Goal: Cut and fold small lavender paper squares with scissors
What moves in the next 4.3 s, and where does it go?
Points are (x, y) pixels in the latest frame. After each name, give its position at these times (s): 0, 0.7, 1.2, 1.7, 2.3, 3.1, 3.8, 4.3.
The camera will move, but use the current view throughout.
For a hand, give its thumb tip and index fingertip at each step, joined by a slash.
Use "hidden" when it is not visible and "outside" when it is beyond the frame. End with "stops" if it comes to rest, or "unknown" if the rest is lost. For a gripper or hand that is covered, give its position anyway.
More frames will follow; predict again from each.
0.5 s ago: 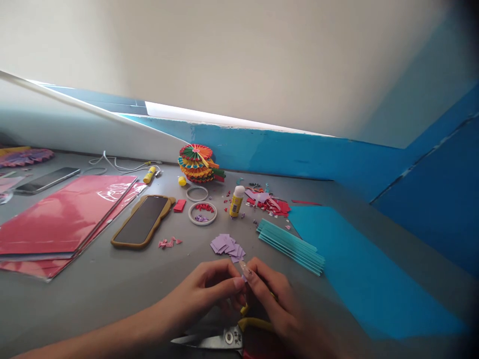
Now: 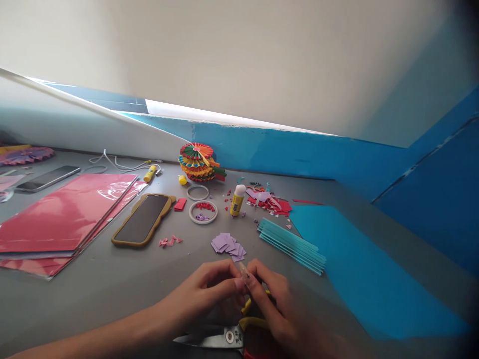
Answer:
scissors with red and yellow handles: (233, 337) (233, 337) (233, 337) (233, 337) (234, 336) (238, 260) (232, 264) (235, 264)
small lavender paper square: (244, 276) (245, 284) (248, 280) (243, 295) (211, 227) (210, 220) (216, 232) (218, 234)
left hand: (247, 279)/(245, 294) (246, 284)/(247, 305) (246, 282)/(248, 298) (249, 309)/(245, 318) (216, 227)/(213, 241) (210, 217)/(211, 231) (220, 230)/(216, 247) (223, 233)/(220, 249)
right hand: (247, 276)/(252, 300) (249, 286)/(248, 303) (249, 284)/(250, 296) (249, 296)/(253, 315) outside/(254, 328) (256, 336)/(231, 274) (249, 357)/(223, 283) (233, 250)/(229, 277)

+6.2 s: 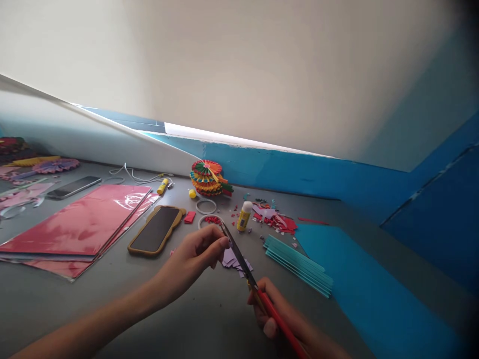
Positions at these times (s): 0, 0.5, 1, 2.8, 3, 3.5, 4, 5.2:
scissors with red and yellow handles: (252, 282) (255, 281) (268, 262) (234, 342) stops
small lavender paper square: hidden hidden hidden hidden hidden (227, 251) (227, 248) (244, 281)
left hand: (229, 238)/(226, 250) (232, 242)/(231, 253) (209, 226)/(210, 230) (225, 258)/(230, 259) (224, 257)/(230, 255) (226, 257)/(229, 253) (224, 250)/(229, 243) (243, 282)/(246, 281)
right hand: (250, 308)/(252, 306) (249, 305)/(259, 304) (262, 278)/(266, 279) (249, 304)/(249, 313) (249, 303)/(246, 310) (250, 303)/(245, 310) (250, 297)/(240, 294) (263, 284)/(248, 273)

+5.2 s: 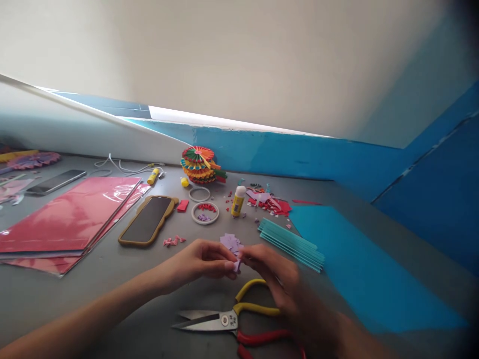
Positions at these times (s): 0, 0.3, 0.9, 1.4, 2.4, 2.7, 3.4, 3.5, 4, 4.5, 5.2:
small lavender paper square: (237, 264) (242, 278) (242, 282) (243, 283) (238, 257) (236, 261) (233, 258) (234, 254) (236, 253) (242, 270) (242, 266)
left hand: (235, 265)/(240, 264) (242, 279)/(245, 275) (242, 286)/(244, 281) (243, 288)/(244, 285) (238, 260)/(240, 266) (238, 260)/(242, 265) (235, 252)/(239, 261) (236, 255)/(238, 259) (237, 254)/(236, 254) (246, 272)/(247, 279) (245, 268)/(245, 276)
right hand: (256, 265)/(240, 256) (246, 269)/(249, 285) (247, 274)/(246, 288) (248, 277)/(245, 289) (249, 267)/(235, 263) (254, 273)/(236, 260) (252, 280)/(235, 262) (250, 277)/(234, 259) (266, 247)/(252, 244) (247, 269)/(248, 284) (249, 269)/(248, 282)

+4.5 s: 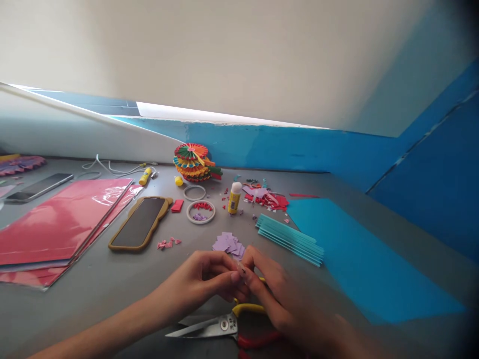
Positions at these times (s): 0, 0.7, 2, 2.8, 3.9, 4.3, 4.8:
left hand: (243, 273)/(246, 281) (242, 269)/(243, 277) (237, 268)/(240, 279) (238, 268)/(235, 281) (244, 278)/(243, 303) (244, 274)/(239, 307) (247, 273)/(243, 300)
right hand: (245, 270)/(246, 286) (246, 270)/(246, 284) (256, 270)/(243, 273) (260, 294)/(237, 280) (252, 283)/(241, 292) (255, 278)/(250, 294) (248, 270)/(246, 295)

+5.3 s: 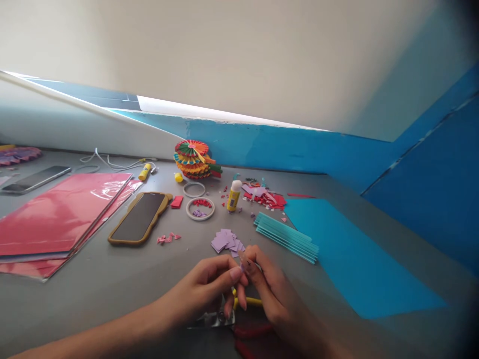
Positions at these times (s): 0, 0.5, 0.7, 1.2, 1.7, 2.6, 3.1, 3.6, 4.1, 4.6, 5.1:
scissors with red and yellow handles: (227, 318) (227, 318) (227, 318) (227, 318) (218, 327) (233, 258) (232, 265) (233, 265) (235, 267) (238, 269) (240, 266)
small lavender paper square: (241, 265) (241, 274) (244, 272) (233, 254) (217, 233) (211, 217) (216, 231) (218, 234) (220, 237) stops
left hand: (246, 265)/(245, 285) (243, 266)/(244, 288) (243, 265)/(240, 286) (231, 262)/(235, 268) (219, 232)/(216, 239) (209, 217)/(211, 231) (216, 231)/(215, 249) (219, 234)/(217, 249) (221, 238)/(218, 256) stops
right hand: (246, 257)/(248, 279) (254, 270)/(246, 281) (257, 264)/(247, 271) (250, 265)/(247, 269) (275, 343)/(249, 316) outside/(221, 275) outside/(214, 272) (243, 348)/(220, 279) (229, 292)/(228, 287) (231, 291)/(231, 290) (244, 298)/(236, 296)

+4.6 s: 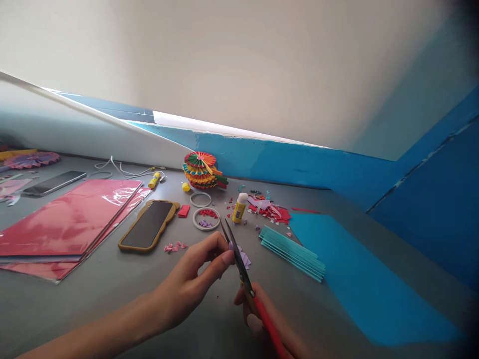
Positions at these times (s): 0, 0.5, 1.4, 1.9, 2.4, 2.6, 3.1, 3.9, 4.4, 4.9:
scissors with red and yellow handles: (246, 282) (248, 279) (251, 282) (252, 281) (254, 280) (268, 264) (250, 271) (232, 337) stops
small lavender paper square: (231, 249) (232, 250) (230, 247) (229, 244) (226, 241) hidden hidden hidden hidden hidden
left hand: (233, 249)/(230, 267) (234, 250)/(231, 268) (230, 244)/(225, 264) (229, 244)/(225, 259) (224, 241)/(221, 255) (207, 217)/(205, 224) (202, 218)/(204, 221) (228, 248)/(232, 252) (246, 281)/(248, 269) (228, 262)/(232, 248)
right hand: (240, 303)/(238, 303) (253, 311)/(243, 310) (244, 308)/(247, 317) unknown

